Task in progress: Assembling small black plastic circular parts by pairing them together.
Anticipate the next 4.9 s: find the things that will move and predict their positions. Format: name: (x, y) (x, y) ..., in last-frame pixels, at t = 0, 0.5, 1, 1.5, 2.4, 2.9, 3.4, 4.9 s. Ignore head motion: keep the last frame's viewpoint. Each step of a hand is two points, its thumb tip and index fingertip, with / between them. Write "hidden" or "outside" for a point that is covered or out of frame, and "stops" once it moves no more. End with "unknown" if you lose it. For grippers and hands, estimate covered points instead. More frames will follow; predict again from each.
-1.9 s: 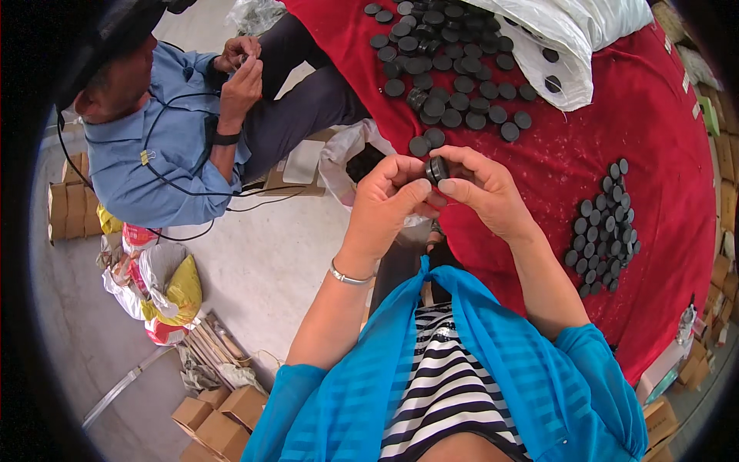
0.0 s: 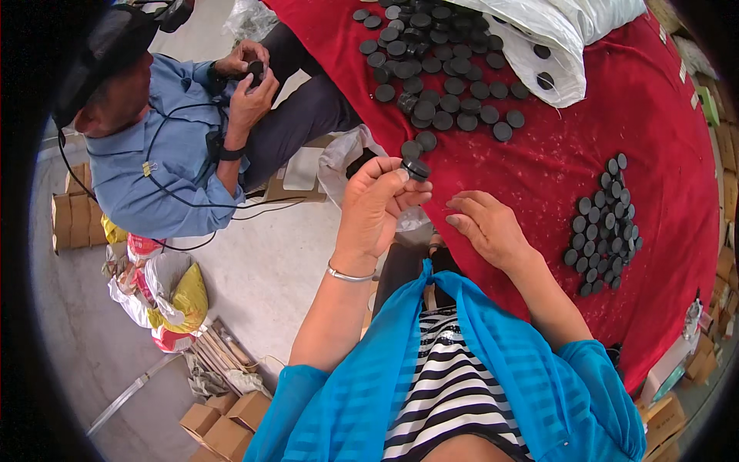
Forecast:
black round plastic part: (416, 170) (408, 180) (439, 195) (441, 192) (444, 200) (443, 213) (444, 201) (427, 211)
left hand: (399, 173)/(404, 166) (387, 182)/(403, 169) (420, 195)/(433, 178) (430, 204)/(429, 186) (438, 211)/(436, 195) (441, 225)/(440, 215) (433, 215)/(430, 194) (419, 225)/(419, 209)
right hand: (454, 219)/(454, 207) (452, 220)/(454, 211) (453, 189)/(437, 179) (453, 205)/(448, 186) (457, 208)/(453, 185) (456, 221)/(451, 198) (450, 215)/(449, 195) (436, 228)/(428, 204)

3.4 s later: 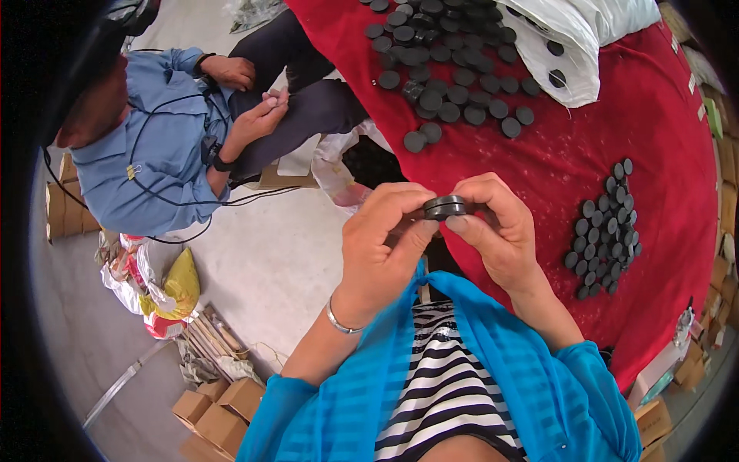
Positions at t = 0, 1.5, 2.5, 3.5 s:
black round plastic part: (446, 208) (426, 218) (428, 220) (455, 239)
left hand: (433, 222)/(431, 200) (417, 231)/(417, 214) (418, 230)/(419, 222) (456, 257)/(453, 219)
right hand: (451, 224)/(452, 202) (435, 236)/(428, 210) (439, 234)/(436, 215) (474, 221)/(445, 200)

